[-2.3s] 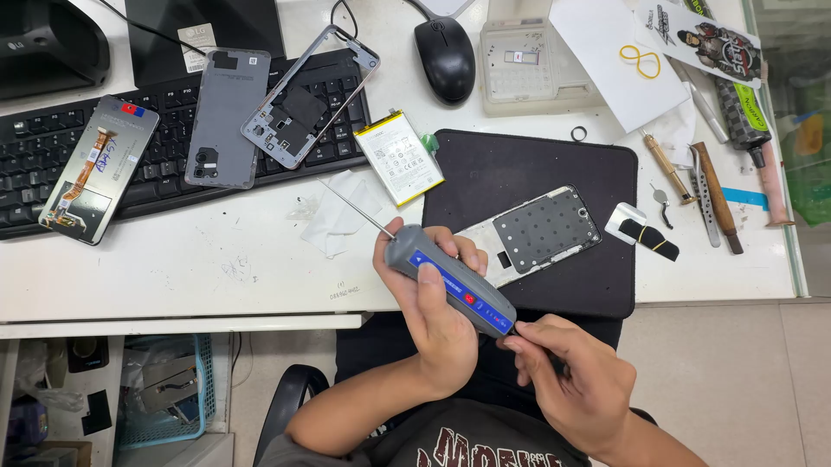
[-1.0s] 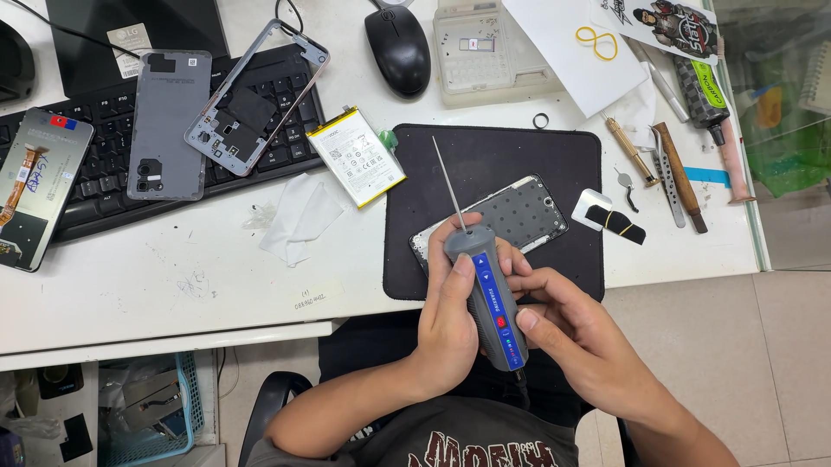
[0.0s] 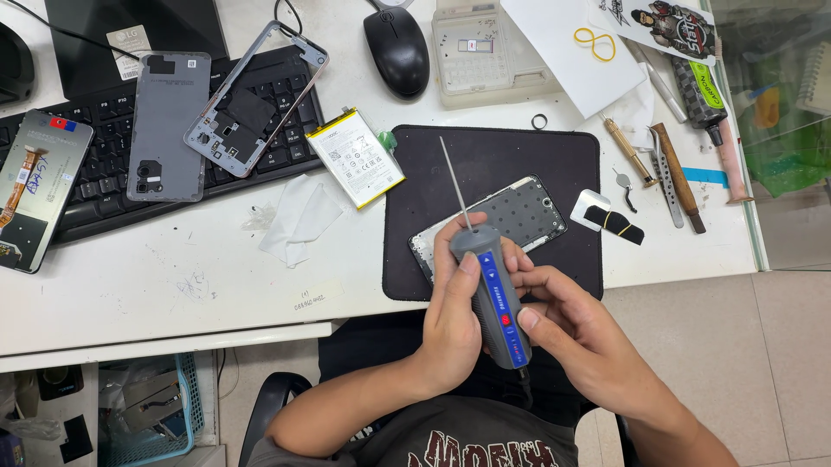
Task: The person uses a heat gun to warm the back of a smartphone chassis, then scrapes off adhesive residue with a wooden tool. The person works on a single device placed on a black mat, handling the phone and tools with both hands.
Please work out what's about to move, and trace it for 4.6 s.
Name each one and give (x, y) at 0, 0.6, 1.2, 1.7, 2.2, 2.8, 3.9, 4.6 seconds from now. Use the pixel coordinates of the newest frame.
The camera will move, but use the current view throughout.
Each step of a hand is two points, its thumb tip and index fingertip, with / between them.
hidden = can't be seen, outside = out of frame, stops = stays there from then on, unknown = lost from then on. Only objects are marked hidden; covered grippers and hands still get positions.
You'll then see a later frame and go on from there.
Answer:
grey and blue electric tool with metal rod: (492, 296) (579, 327) (598, 313) (601, 282) (606, 266) (611, 302) (563, 309) (557, 294)
left hand: (467, 254)/(485, 216) (552, 337)/(549, 257) (498, 288)/(484, 213) (494, 277)/(481, 213) (490, 275)/(479, 212) stops
right hand: (526, 311)/(504, 283) (592, 313)/(545, 291) (587, 319)/(596, 299) (584, 285)/(595, 263) (579, 265)/(600, 242) (609, 280)/(586, 282) (587, 295)/(533, 273) (562, 332)/(535, 256)

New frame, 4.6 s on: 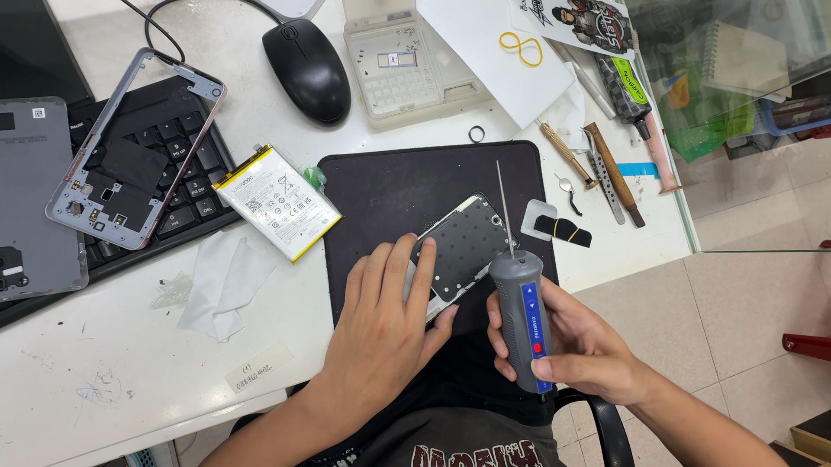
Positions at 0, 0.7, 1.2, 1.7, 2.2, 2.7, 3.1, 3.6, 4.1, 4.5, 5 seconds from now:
grey and blue electric tool with metal rod: (525, 320) (534, 312) (535, 302) (540, 302) (543, 315) (556, 301) (556, 304) (416, 366) outside outside hidden
phone chassis with black dotted panel: (445, 261) (446, 264) (447, 265) (448, 267) (449, 267) (450, 267) (448, 268) (485, 294) (451, 295) (435, 270) (453, 269)
left hand: (448, 311)/(425, 246) (448, 312)/(424, 247) (449, 313)/(426, 248) (449, 315)/(426, 250) (453, 315)/(427, 250) (453, 313)/(430, 249) (454, 315)/(428, 249) (450, 414)/(406, 315) outside outside (162, 438)/(154, 405)
right hand: (537, 364)/(494, 279) (541, 355)/(507, 265) (538, 347)/(511, 263) (543, 346)/(516, 258) (549, 318)/(517, 285) (550, 296)/(526, 266) (554, 303)/(527, 274) (474, 448)/(436, 315) (434, 367)/(387, 291) (413, 340)/(385, 260) (544, 263)/(571, 197)

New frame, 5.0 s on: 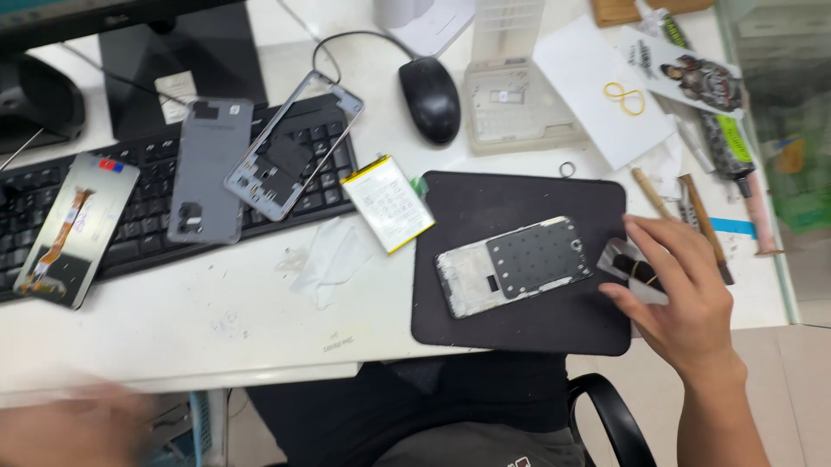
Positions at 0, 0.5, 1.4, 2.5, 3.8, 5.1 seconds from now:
phone chassis with black dotted panel: (512, 266) (512, 266) (512, 266) (507, 287) (503, 287) (499, 290)
wooden-handled scraper: (704, 223) (704, 223) (692, 220) (619, 266) (606, 257) (597, 264)
left hand: (237, 377)/(237, 348) (243, 366)/(230, 339) (291, 383)/(272, 350) (503, 334)/(508, 278) (503, 344)/(503, 283) (501, 346)/(504, 287)
right hand: (594, 284)/(627, 225) (617, 261)/(622, 238) (677, 232)/(683, 214) (594, 284)/(592, 266) (582, 278)/(581, 269) (573, 286)/(574, 275)

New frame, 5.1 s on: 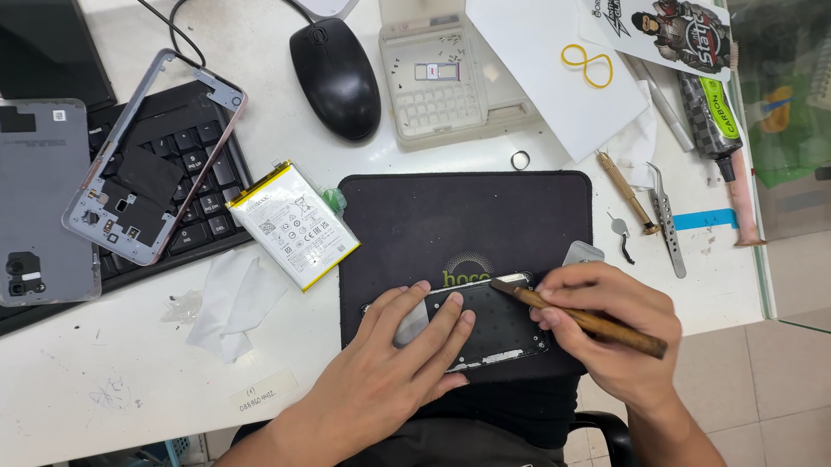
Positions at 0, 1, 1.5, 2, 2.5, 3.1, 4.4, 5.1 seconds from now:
wooden-handled scraper: (582, 318) (579, 313) (565, 320) (575, 317) (556, 314) (574, 317) (558, 317) (571, 316)
right hand: (550, 308)/(552, 295) (547, 303)/(546, 294) (537, 312)/(538, 299) (538, 302)/(538, 292) (527, 307)/(527, 294) (543, 301)/(542, 290) (528, 305)/(527, 293) (540, 301)/(542, 291)

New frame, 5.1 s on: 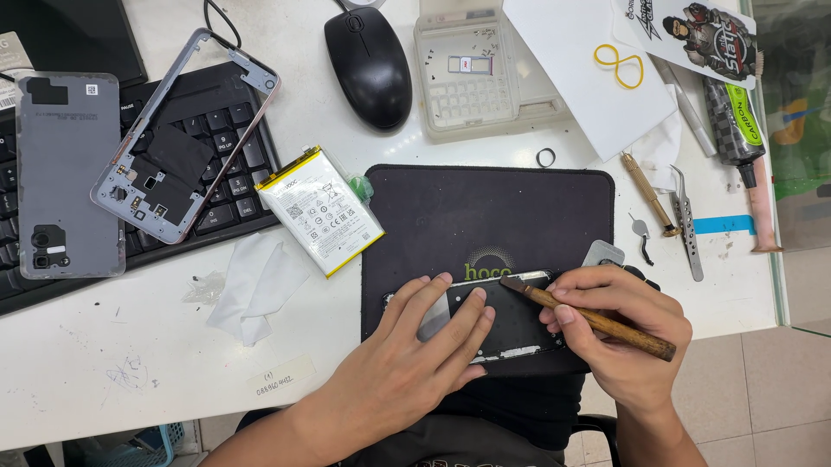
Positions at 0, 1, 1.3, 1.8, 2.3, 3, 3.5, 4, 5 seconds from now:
right hand: (559, 300)/(561, 290) (553, 300)/(552, 290) (551, 302)/(549, 292) (560, 302)/(560, 284) (545, 306)/(541, 284) (574, 295)/(573, 281) (560, 296)/(561, 281) stops

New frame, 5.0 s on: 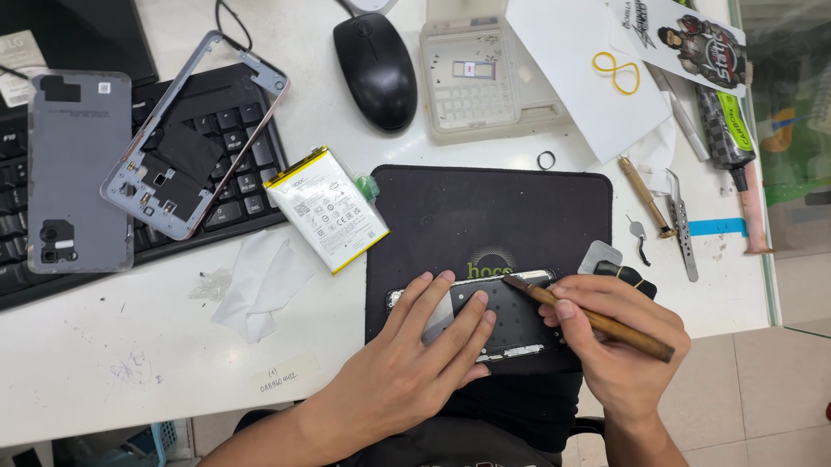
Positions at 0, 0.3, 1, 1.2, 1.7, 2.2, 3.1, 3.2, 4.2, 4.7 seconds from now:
wooden-handled scraper: (591, 318) (585, 316) (566, 315) (579, 315) (578, 314) (596, 298) (559, 298) (578, 296) (555, 314) (568, 306)
right hand: (558, 295)/(559, 284) (555, 296)/(553, 285) (542, 298)/(541, 284) (549, 297)/(548, 284) (544, 309)/(543, 288) (555, 299)/(553, 273) (533, 305)/(528, 284) (548, 297)/(547, 276) (529, 301)/(531, 285) (538, 292)/(537, 278)

